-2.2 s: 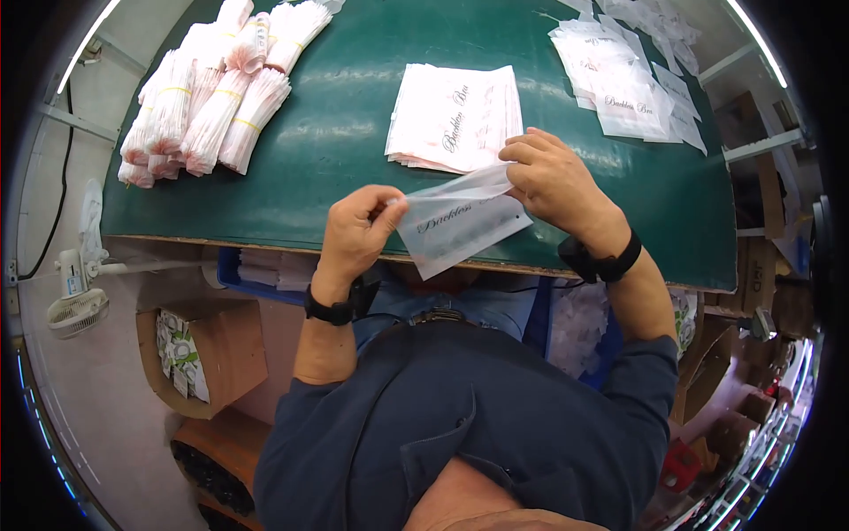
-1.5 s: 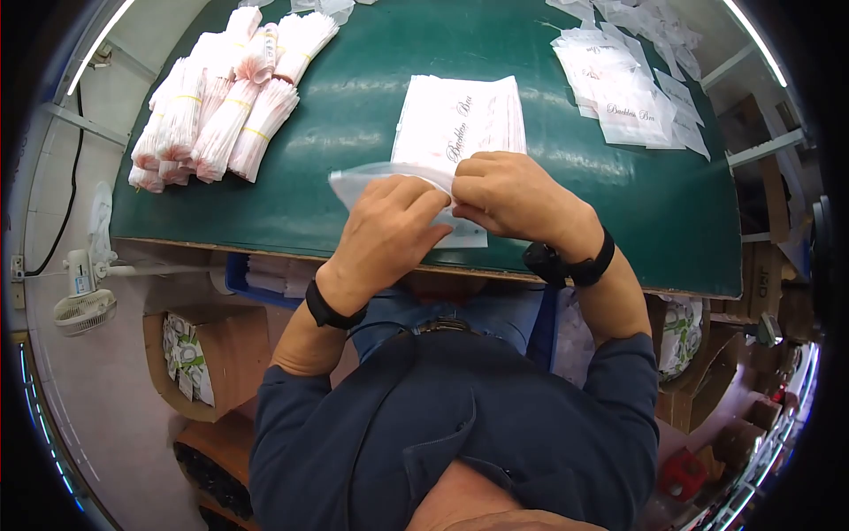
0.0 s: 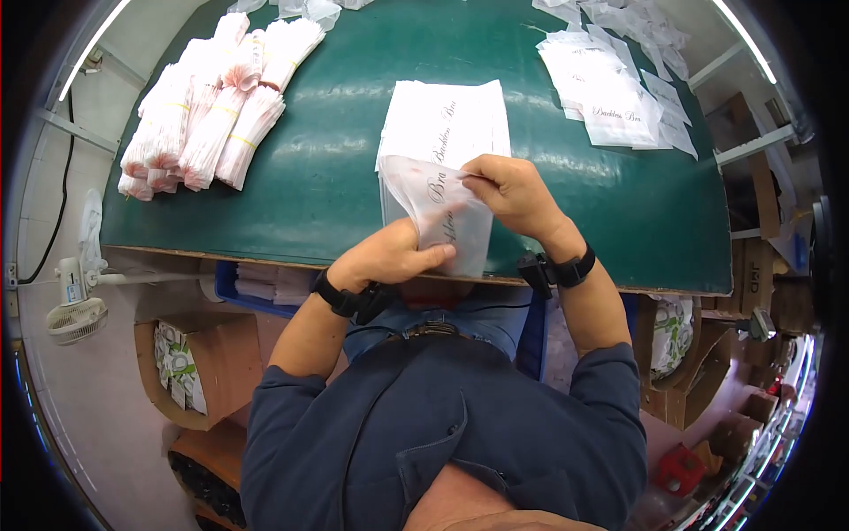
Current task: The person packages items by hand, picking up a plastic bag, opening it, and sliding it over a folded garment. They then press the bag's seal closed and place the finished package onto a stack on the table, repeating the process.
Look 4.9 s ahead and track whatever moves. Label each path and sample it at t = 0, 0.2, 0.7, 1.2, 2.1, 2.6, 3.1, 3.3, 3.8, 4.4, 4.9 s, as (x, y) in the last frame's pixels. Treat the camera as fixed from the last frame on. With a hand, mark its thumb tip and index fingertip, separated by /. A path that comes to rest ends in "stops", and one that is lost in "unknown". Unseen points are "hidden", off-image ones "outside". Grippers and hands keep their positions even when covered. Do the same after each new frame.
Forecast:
frosted printed plastic bag: (440, 212) (485, 173) (562, 84) stops
frosted printed plastic bag: (446, 125) (446, 125) (449, 130) (454, 130) (447, 223) (447, 235) (447, 240) (436, 224) (433, 218) (446, 249) (457, 267)
left hand: (447, 244)/(462, 205) (438, 212)/(445, 182) (406, 160)/(392, 141) (411, 158)/(400, 150) (420, 199)/(413, 193) (425, 207)/(419, 203) (399, 216)/(395, 209) (415, 222)/(404, 197) (428, 215)/(432, 176) (438, 307)/(449, 278) (442, 337)/(488, 271)
right hand: (468, 183)/(465, 173) (524, 129)/(520, 131) (476, 160)/(472, 141) (466, 174)/(465, 157) (463, 183)/(459, 174) (439, 206)/(436, 196) (486, 191)/(493, 182) (482, 214)/(486, 203) (455, 199)/(462, 192) (458, 228)/(453, 226) (458, 232)/(447, 231)

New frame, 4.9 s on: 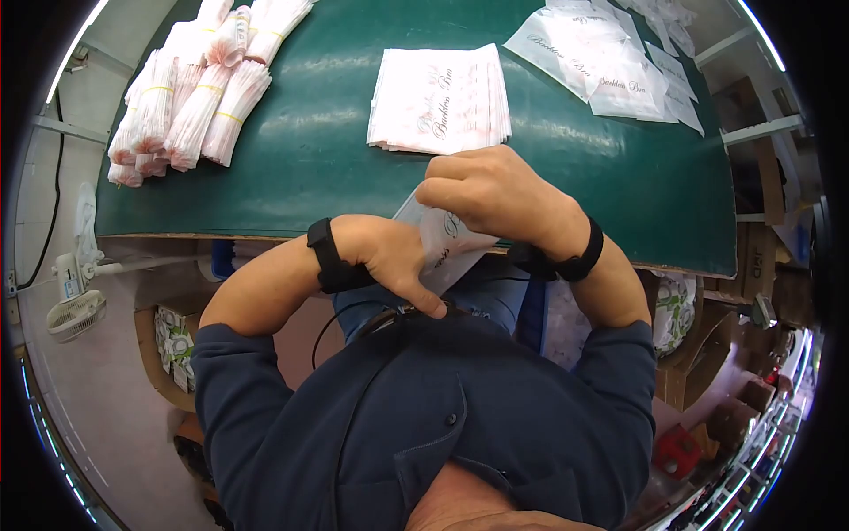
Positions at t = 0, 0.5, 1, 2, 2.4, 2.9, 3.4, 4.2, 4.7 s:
frosted printed plastic bag: (448, 236) (532, 87) (582, 41) stops
frosted printed plastic bag: (438, 100) (438, 100) (443, 92) (451, 174) (448, 192) (464, 189) (459, 204) (458, 227) (467, 219)
left hand: (435, 311)/(484, 240) (420, 103)/(408, 72) (408, 129)/(394, 98) (409, 156)/(405, 152) (412, 171)/(405, 165) (418, 177)/(411, 171) (415, 183)/(408, 174) (439, 258)/(453, 235) (456, 272)/(476, 234)
right hand: (449, 199)/(437, 197) (575, 68)/(575, 65) (464, 132)/(461, 105) (465, 134)/(467, 132) (453, 149)/(446, 140) (433, 173)/(426, 163) (432, 186)/(433, 179) (427, 202)/(432, 191) (443, 190)/(445, 179)

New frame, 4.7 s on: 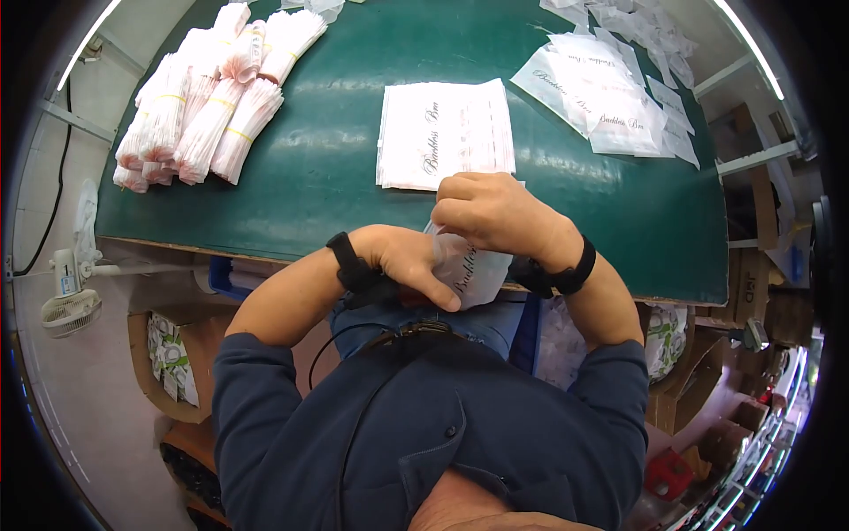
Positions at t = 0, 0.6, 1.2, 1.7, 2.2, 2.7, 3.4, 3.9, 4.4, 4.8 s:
frosted printed plastic bag: (472, 259) (593, 76) stops
frosted printed plastic bag: (443, 133) (443, 133) (448, 136) (442, 138) (451, 206) (446, 227) (430, 240) (426, 266) (437, 276) (487, 204)
left hand: (458, 306)/(477, 270) (396, 162)/(382, 136) (401, 170)/(386, 146) (399, 160)/(388, 149) (410, 197)/(403, 189) (410, 206)/(404, 197) (426, 252)/(439, 212) (441, 308)/(457, 289) (447, 327)/(474, 303) (445, 220)/(457, 178)
right hand: (449, 229)/(453, 219) (594, 102)/(609, 88) (458, 194)/(456, 162) (457, 189)/(458, 169) (458, 179)/(460, 171) (431, 208)/(428, 199) (441, 216)/(453, 208) (423, 233)/(427, 223) (402, 228)/(412, 218) (509, 129)/(507, 127)

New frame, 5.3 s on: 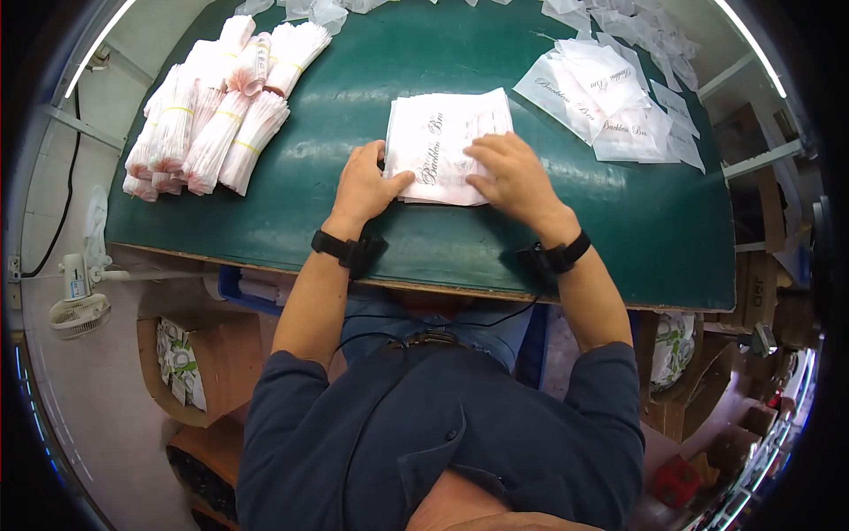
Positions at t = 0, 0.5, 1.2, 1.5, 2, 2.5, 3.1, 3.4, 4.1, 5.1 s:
frosted printed plastic bag: (447, 146) (449, 147) (457, 218) (461, 227) (471, 244) (470, 243) (445, 262) (454, 272) (521, 167) (578, 92)
frosted printed plastic bag: hidden hidden (441, 147) (441, 147) (441, 147) (441, 147) (441, 147) (441, 147) (441, 147) (452, 218)
left hand: (406, 174)/(383, 148) (407, 165)/(384, 154) (422, 203)/(414, 197) (423, 211)/(416, 206) (430, 222)/(423, 215) (430, 225)/(425, 219) (426, 242)/(422, 219) (446, 281)/(456, 248) (420, 161)/(406, 126) (415, 201)/(412, 195)
right hand: (478, 169)/(475, 143) (463, 192)/(462, 172) (464, 188)/(462, 184) (459, 197)/(457, 193) (447, 215)/(445, 214) (445, 221)/(446, 216) (471, 223)/(483, 217) (437, 245)/(441, 239) (554, 126)/(561, 118) (470, 182)/(461, 172)

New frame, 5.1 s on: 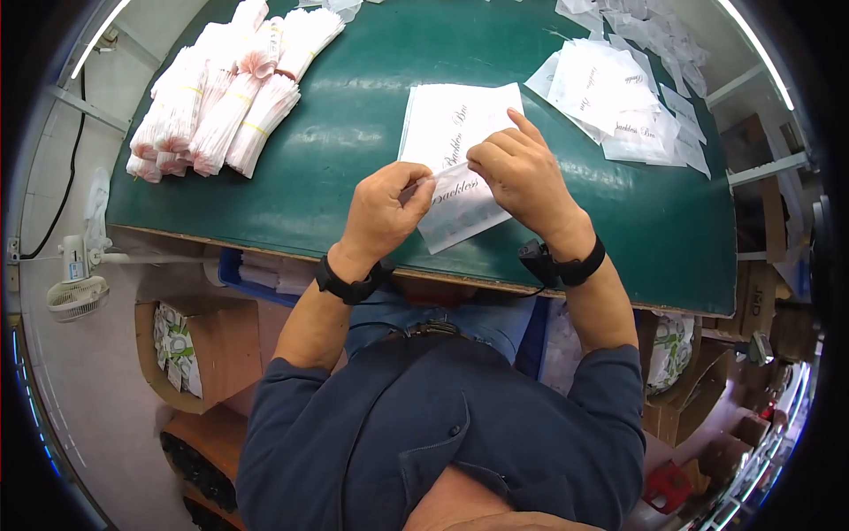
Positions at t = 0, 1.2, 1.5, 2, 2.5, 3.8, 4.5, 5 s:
frosted printed plastic bag: (464, 206) (460, 234) (453, 249) (460, 261) (470, 273) (605, 108) stops
frosted printed plastic bag: (458, 127) (458, 127) (458, 127) (458, 127) (458, 127) (465, 140) (465, 213) (453, 241)
left hand: (428, 187)/(425, 181) (421, 211)/(420, 200) (456, 236)/(463, 203) (443, 259)/(449, 248) (460, 321)/(475, 313) (430, 159)/(417, 152) (420, 197)/(415, 189) (426, 207)/(419, 200)
right hand: (483, 171)/(475, 160) (477, 196)/(486, 188) (470, 214)/(481, 206) (445, 217)/(441, 206) (420, 214)/(414, 200) (473, 180)/(473, 164) (453, 194)/(453, 184) (449, 206)/(454, 197)

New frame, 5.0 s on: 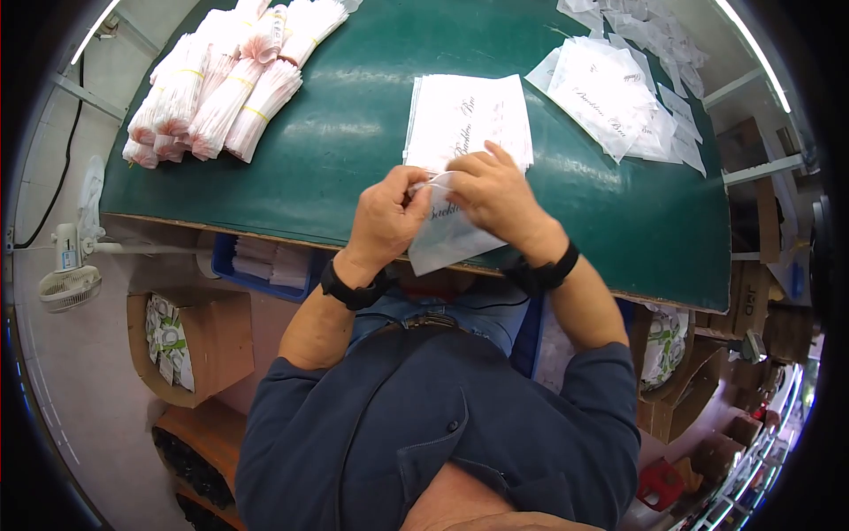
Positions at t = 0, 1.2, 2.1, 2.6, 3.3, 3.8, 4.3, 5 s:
frosted printed plastic bag: (458, 223) (461, 266) (601, 82) stops
frosted printed plastic bag: (467, 119) (467, 119) (467, 119) (471, 130) (472, 205) (469, 213) (472, 221) (478, 218)
left hand: (430, 190)/(423, 183) (451, 289)/(448, 298) (428, 156)/(413, 140) (433, 145)/(419, 137) (433, 183)/(422, 174) (435, 187)/(425, 179) (422, 189)/(410, 172) (443, 204)/(446, 205)
right hand: (452, 190)/(458, 181) (434, 215)/(438, 202) (560, 112)/(572, 92) (486, 158)/(489, 133) (463, 177)/(463, 166) (455, 194)/(453, 180) (495, 195)/(504, 183) (455, 157)/(449, 117)

